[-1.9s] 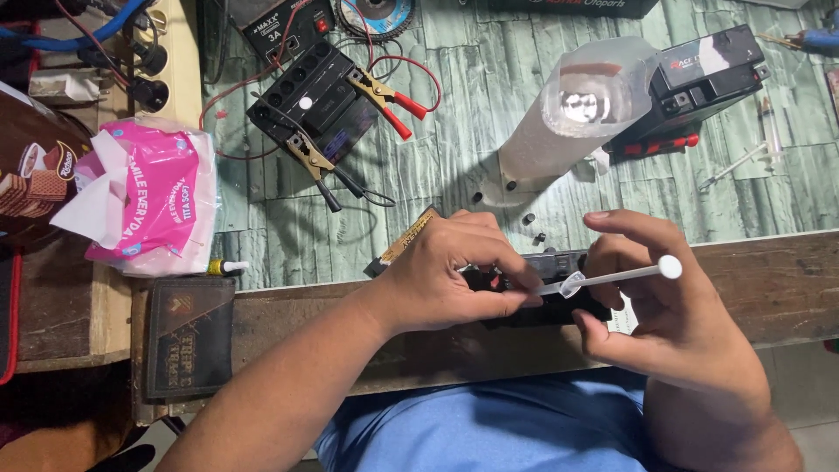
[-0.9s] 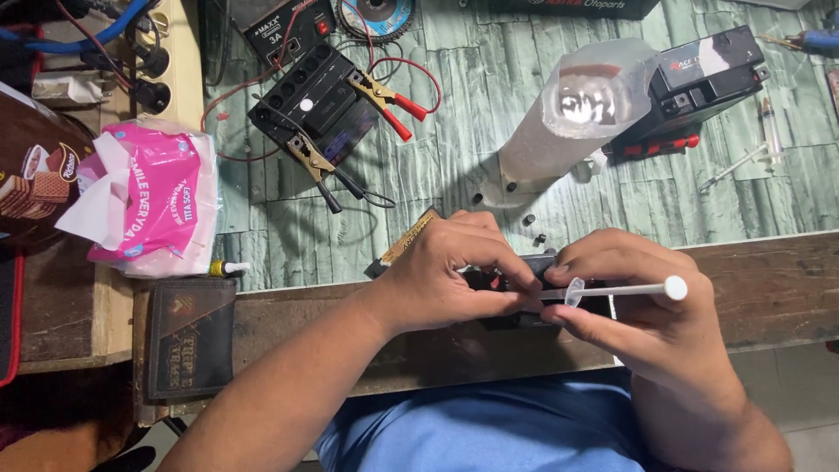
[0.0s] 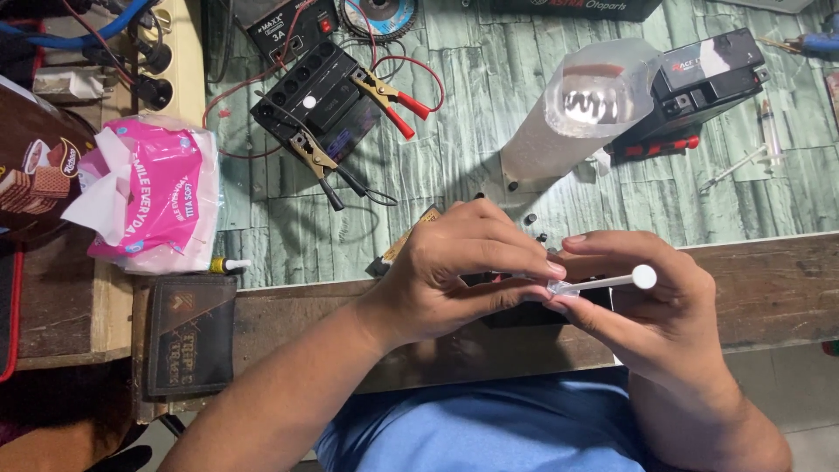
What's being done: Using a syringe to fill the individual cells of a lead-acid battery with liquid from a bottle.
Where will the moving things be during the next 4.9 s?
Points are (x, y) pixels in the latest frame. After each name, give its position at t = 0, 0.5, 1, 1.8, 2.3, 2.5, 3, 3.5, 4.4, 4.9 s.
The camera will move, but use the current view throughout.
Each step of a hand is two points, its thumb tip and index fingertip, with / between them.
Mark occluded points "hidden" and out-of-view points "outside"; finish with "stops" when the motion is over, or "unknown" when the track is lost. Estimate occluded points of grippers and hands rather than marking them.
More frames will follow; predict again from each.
clear syringe with white plunger: (569, 287) (571, 282) (569, 279) (566, 277) (568, 281) (571, 286) (640, 251) (777, 216) (565, 260) (606, 268)
left hand: (540, 295)/(558, 269) (537, 289)/(554, 275) (535, 289)/(550, 272) (537, 290)/(552, 273) (536, 292)/(550, 274) (539, 289)/(554, 275) (491, 227)/(521, 217) (439, 210)/(459, 198) (560, 285)/(554, 277) (553, 282)/(550, 267)
right hand: (550, 303)/(574, 249) (553, 326)/(590, 212) (557, 320)/(569, 236) (556, 335)/(586, 215) (557, 328)/(571, 240) (541, 310)/(562, 232) (593, 279)/(667, 195) (701, 215)/(768, 198) (566, 226)/(568, 242) (587, 243)/(602, 242)

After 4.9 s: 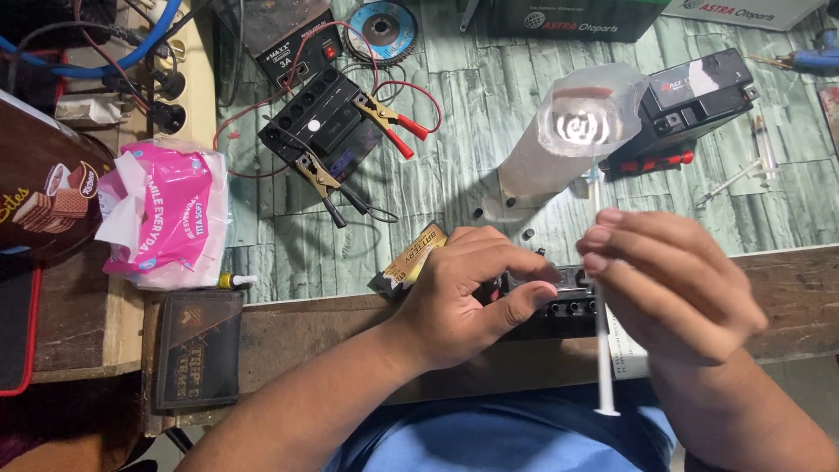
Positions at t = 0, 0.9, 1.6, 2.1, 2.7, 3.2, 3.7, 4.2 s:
clear syringe with white plunger: (599, 282) (742, 37) (725, 42) (735, 39) (733, 40) (725, 44) (760, 180) (590, 307)
left hand: (547, 296)/(545, 281) (526, 275)/(529, 271) (522, 270)/(525, 268) (523, 269)/(523, 269) (521, 267)/(524, 268) (520, 266)/(523, 267) (499, 247)/(513, 248) (500, 255)/(518, 254)
right hand: (580, 258)/(594, 257) (771, 26)/(748, 11) (722, 42)/(718, 32) (738, 34)/(732, 28) (743, 33)/(733, 28) (739, 33)/outside (812, 271)/(799, 192) (605, 317)/(630, 295)

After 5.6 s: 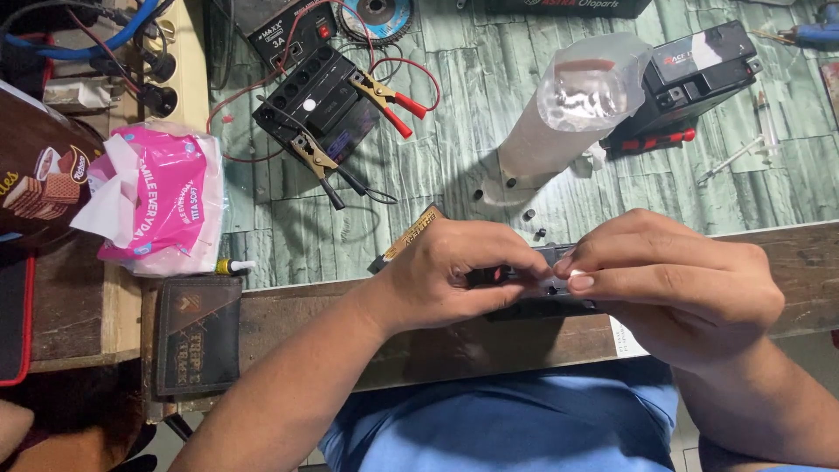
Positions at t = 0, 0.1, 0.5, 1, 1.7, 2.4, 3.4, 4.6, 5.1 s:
clear syringe with white plunger: (556, 277) (556, 278) (564, 279) (569, 279) (574, 279) (575, 279) (577, 279) (580, 279) (578, 272)
right hand: (582, 297)/(577, 283) (583, 290)/(581, 279) (598, 285)/(597, 278) (617, 283)/(618, 280) (645, 268)/(663, 292) (661, 265)/(679, 294) (672, 266)/(692, 300) (675, 266)/(705, 297) (595, 291)/(674, 229)

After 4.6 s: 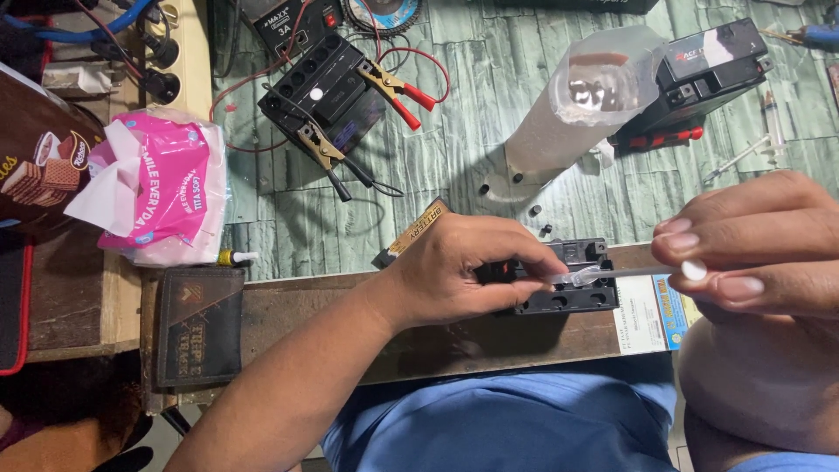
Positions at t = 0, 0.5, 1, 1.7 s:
clear syringe with white plunger: (593, 275) (590, 269) (623, 245) (649, 204)
left hand: (548, 292)/(558, 271) (546, 288)/(561, 263) (507, 217)/(530, 220) (541, 269)/(548, 242)
right hand: (691, 263)/(721, 295) (607, 288)/(692, 226) (611, 267)/(792, 166) (632, 213)/(767, 104)

